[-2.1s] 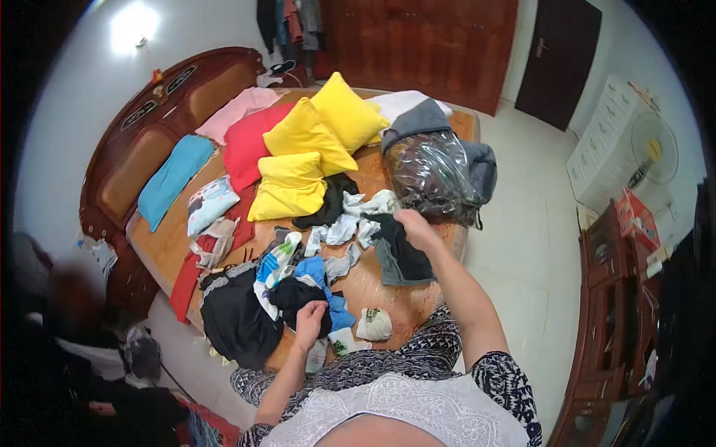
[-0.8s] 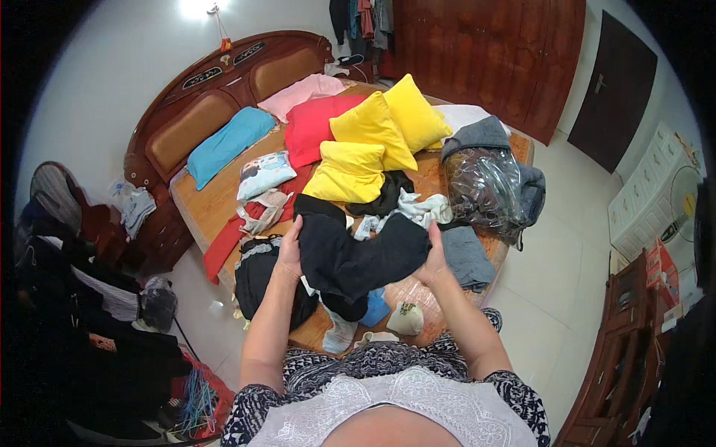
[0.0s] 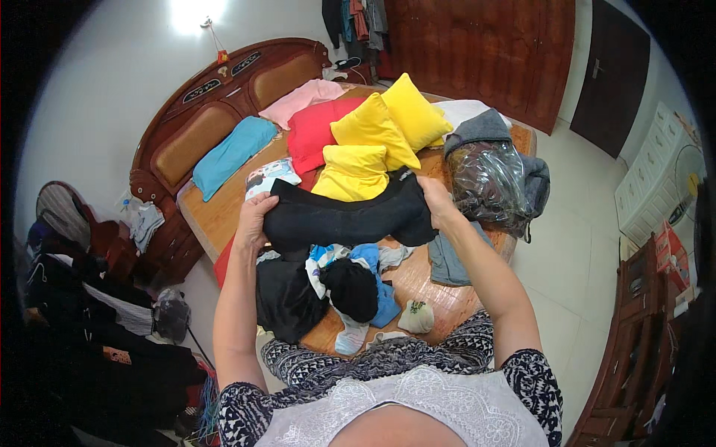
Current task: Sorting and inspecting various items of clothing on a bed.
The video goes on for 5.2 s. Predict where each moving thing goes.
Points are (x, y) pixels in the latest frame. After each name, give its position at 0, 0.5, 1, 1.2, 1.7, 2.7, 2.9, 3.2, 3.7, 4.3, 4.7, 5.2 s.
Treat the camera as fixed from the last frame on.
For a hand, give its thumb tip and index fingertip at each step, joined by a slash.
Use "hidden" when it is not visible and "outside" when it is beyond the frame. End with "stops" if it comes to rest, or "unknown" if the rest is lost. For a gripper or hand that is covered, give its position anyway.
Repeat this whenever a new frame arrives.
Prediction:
black boxer briefs with waistband logo: (347, 220) (345, 191) (350, 206) (348, 201) (348, 200) (354, 276) (353, 277) (353, 275) (353, 278) (355, 282) stops
left hand: (280, 198)/(284, 196) (265, 185)/(269, 181) (267, 184)/(274, 185) (267, 186)/(274, 187) (268, 188)/(274, 187) (307, 284)/(307, 282) (310, 289)/(313, 294) (363, 299)/(354, 306) (355, 316)/(359, 321) (352, 320)/(355, 327) (356, 327)/(360, 330) (320, 321)/(324, 322)
right hand: (416, 179)/(406, 181) (417, 159)/(409, 162) (419, 155)/(412, 163) (418, 156)/(410, 163) (419, 156)/(409, 162) (411, 279)/(409, 282) (389, 297)/(387, 299) (373, 296)/(370, 303) (373, 302)/(372, 305) (372, 315)/(376, 318) (382, 322)/(385, 322) (408, 291)/(405, 292)

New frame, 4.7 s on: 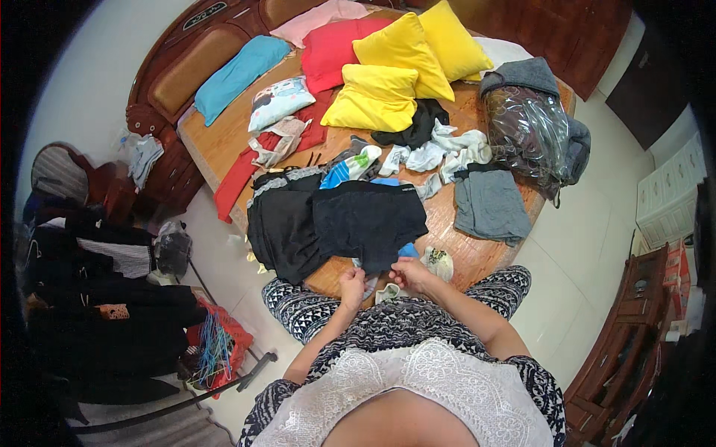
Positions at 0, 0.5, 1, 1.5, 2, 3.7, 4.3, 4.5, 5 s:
black boxer briefs with waistband logo: (369, 222) (367, 222) (361, 223) (360, 222) (363, 221) (338, 269) stops
grey boxer briefs: (490, 205) (490, 205) (490, 205) (490, 205) (490, 205) (393, 180) (381, 229) stops
left hand: (365, 269)/(369, 272) (326, 259)/(330, 261) (295, 246)/(300, 246) (292, 246)/(297, 248) (297, 248)/(301, 246) (345, 211)/(380, 201) (334, 247)/(340, 237) (333, 255)/(330, 241) (316, 242)/(328, 238)
right hand: (393, 266)/(397, 267) (425, 235)/(421, 235) (422, 225)/(430, 212) (412, 232)/(416, 220) (428, 221)/(427, 222) (491, 171)/(474, 156) (455, 242)/(447, 232) (461, 248)/(455, 233) (460, 246)/(454, 238)

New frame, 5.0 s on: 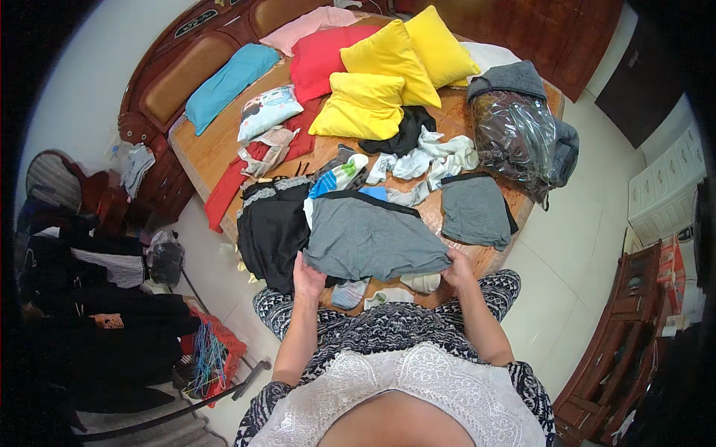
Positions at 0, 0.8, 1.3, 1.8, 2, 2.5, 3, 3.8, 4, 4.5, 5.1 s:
grey boxer briefs: (369, 237) (364, 239) (368, 238) (370, 240) (369, 239) (372, 239) (372, 239) (402, 218) (405, 239) (429, 216) (474, 194)
left hand: (304, 252)/(316, 247) (297, 253)/(297, 244) (292, 249)/(299, 250) (293, 256)/(300, 254) (293, 258)/(300, 256) (299, 256)/(304, 255) (300, 256)/(304, 252) (422, 243)/(422, 231) (430, 264)/(433, 251) (363, 265)/(368, 265) (349, 275)/(354, 277)
right hand: (448, 252)/(442, 243) (448, 249)/(442, 245) (447, 250)/(441, 245) (445, 251)/(442, 248) (465, 245)/(462, 244) (502, 233)/(511, 233) (477, 223)/(483, 220) (437, 236)/(431, 233) (446, 234)/(433, 230) (440, 211)/(435, 198) (492, 187)/(486, 175)

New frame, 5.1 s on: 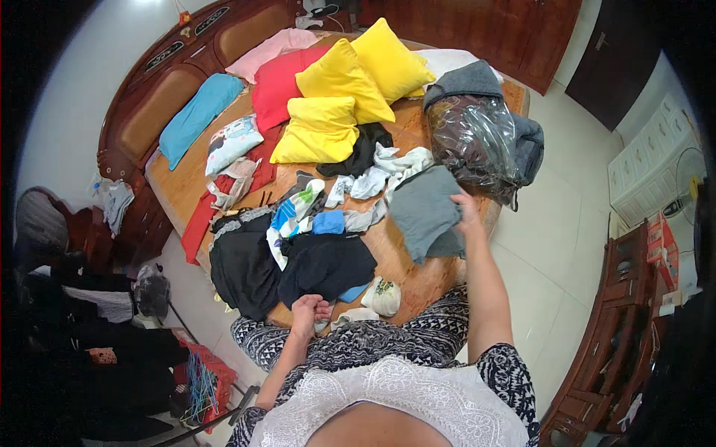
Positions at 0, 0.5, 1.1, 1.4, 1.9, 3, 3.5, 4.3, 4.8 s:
black boxer briefs with waistband logo: (327, 265) (327, 265) (318, 269) (335, 252) (365, 208) (310, 226) (338, 248) (441, 272) (446, 215)
grey boxer briefs: (425, 210) (405, 220) stops
left hand: (321, 296)/(326, 296) (289, 284)/(293, 283) (320, 241)/(320, 216) (332, 233)/(340, 216) (353, 216)/(351, 198) (304, 181)/(309, 193) (339, 220)/(344, 220) (347, 264)/(350, 263) (308, 299)/(310, 303)
right hand: (459, 197)/(453, 185) (411, 233)/(412, 227) (348, 235)/(332, 235) (376, 183)/(361, 176) (406, 160)/(394, 149) (371, 233)/(368, 222) (341, 274)/(331, 262) (445, 255)/(439, 246) (462, 196)/(478, 178)

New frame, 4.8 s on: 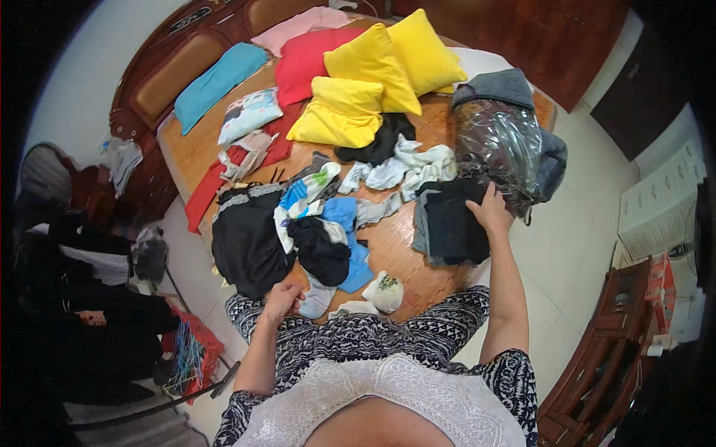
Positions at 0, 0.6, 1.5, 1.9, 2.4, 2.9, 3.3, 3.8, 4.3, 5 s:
black boxer briefs with waistband logo: (456, 220) (445, 244) stops
black underwear: (320, 250) (320, 250) (327, 231) (319, 220) (305, 241) (325, 259) (307, 240) (316, 235) (323, 230) (345, 203)
left hand: (305, 287)/(306, 292) (309, 275)/(313, 279) (303, 231)/(321, 229) (281, 215)/(289, 205) (281, 207)/(297, 197) (309, 231)/(329, 217) (285, 229)/(288, 201) (276, 218)/(284, 215) (292, 227)/(302, 216) (344, 231)/(344, 212)
right hand: (473, 201)/(491, 186) (410, 233)/(418, 226) (382, 193)/(359, 189) (412, 213)/(394, 183) (381, 222)/(381, 217) (318, 255)/(312, 240) (380, 209)/(361, 194) (439, 185)/(416, 149) (456, 186)/(420, 144) (466, 180)/(416, 127)

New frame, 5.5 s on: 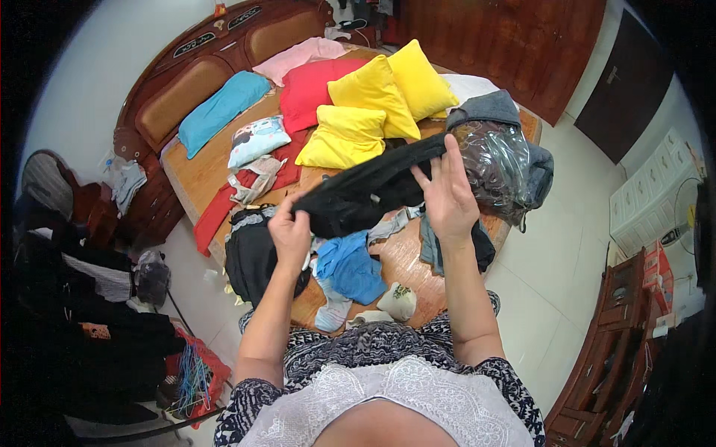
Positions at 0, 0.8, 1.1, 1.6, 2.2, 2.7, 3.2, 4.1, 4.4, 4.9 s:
black underwear: (367, 192) (338, 206) (347, 221) (377, 228) (335, 211) (332, 226) (343, 192) (352, 289) (341, 258) (339, 199)
left hand: (306, 210)/(311, 195) (273, 193)/(280, 187) (286, 208)/(297, 199) (314, 290)/(322, 286) (255, 188)/(263, 186) (272, 176)/(274, 173) (258, 179)/(263, 175) (289, 287)/(289, 280) (260, 242)/(257, 239) (259, 195)/(266, 189)
right hand: (466, 189)/(447, 137) (408, 201)/(405, 194) (420, 184)/(412, 173) (457, 183)/(464, 168) (419, 186)/(417, 181) (400, 211)/(399, 202) (427, 193)/(413, 182) (430, 276)/(427, 273) (432, 220)/(432, 216) (433, 183)/(425, 181)

